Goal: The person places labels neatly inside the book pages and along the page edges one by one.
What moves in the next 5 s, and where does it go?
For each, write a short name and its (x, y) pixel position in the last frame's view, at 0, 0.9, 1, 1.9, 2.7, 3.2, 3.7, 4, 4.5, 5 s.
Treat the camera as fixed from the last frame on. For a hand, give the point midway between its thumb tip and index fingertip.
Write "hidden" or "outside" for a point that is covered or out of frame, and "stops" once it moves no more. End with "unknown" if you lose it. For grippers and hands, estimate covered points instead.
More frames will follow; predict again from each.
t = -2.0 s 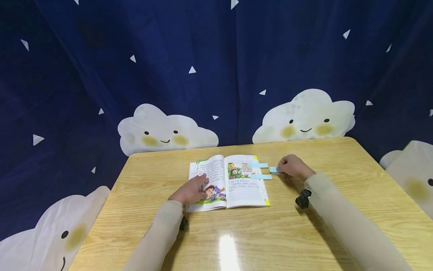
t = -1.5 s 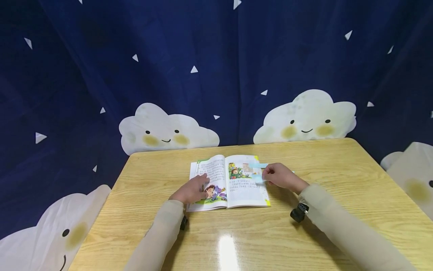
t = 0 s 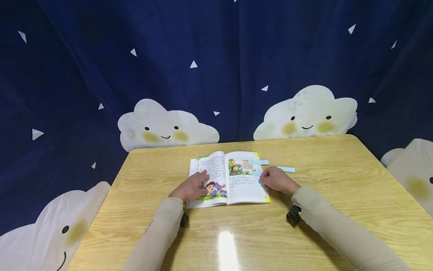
right hand: (263, 182) (262, 178) (260, 181) (262, 186) (271, 181) (269, 198) (267, 198) (266, 192) (261, 183) (265, 196)

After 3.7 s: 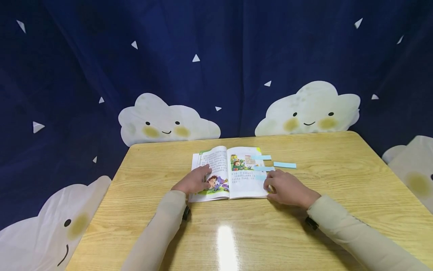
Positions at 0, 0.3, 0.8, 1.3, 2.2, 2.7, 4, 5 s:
open illustrated book: (229, 174) (229, 174) (229, 174) (229, 173) (230, 171) (230, 171) (241, 175) (240, 174)
right hand: (269, 194) (268, 188) (263, 179) (267, 192) (268, 175) (264, 171) (242, 173) (237, 184)

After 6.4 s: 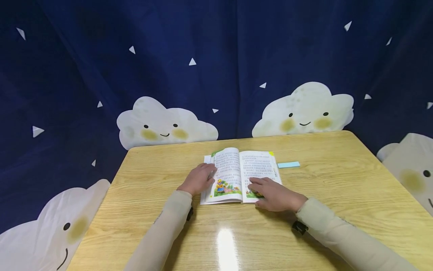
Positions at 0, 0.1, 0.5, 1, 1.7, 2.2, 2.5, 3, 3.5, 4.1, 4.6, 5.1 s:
right hand: (253, 194) (253, 194) (254, 193) (262, 180) (286, 163) (294, 163) (295, 163) (294, 163) (295, 163) (293, 163) stops

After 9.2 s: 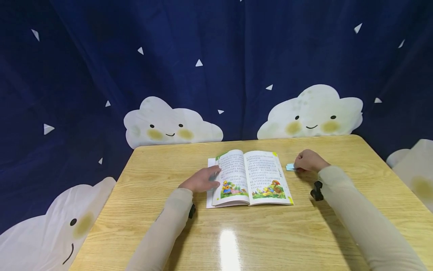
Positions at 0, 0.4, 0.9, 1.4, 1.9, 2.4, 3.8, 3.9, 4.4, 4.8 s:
light blue sticky label: (291, 166) (290, 167) (286, 161) (277, 156) (272, 155) stops
right hand: (298, 167) (296, 166) (290, 159) (282, 154) (277, 152) (276, 156) (277, 158) (277, 159) (277, 159) (278, 152)

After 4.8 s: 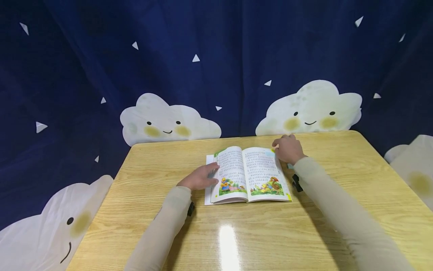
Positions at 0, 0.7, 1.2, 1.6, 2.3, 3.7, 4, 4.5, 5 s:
right hand: (276, 148) (271, 157) (276, 156) (276, 158) (274, 157) (296, 153) (300, 159) (301, 165) (301, 166)

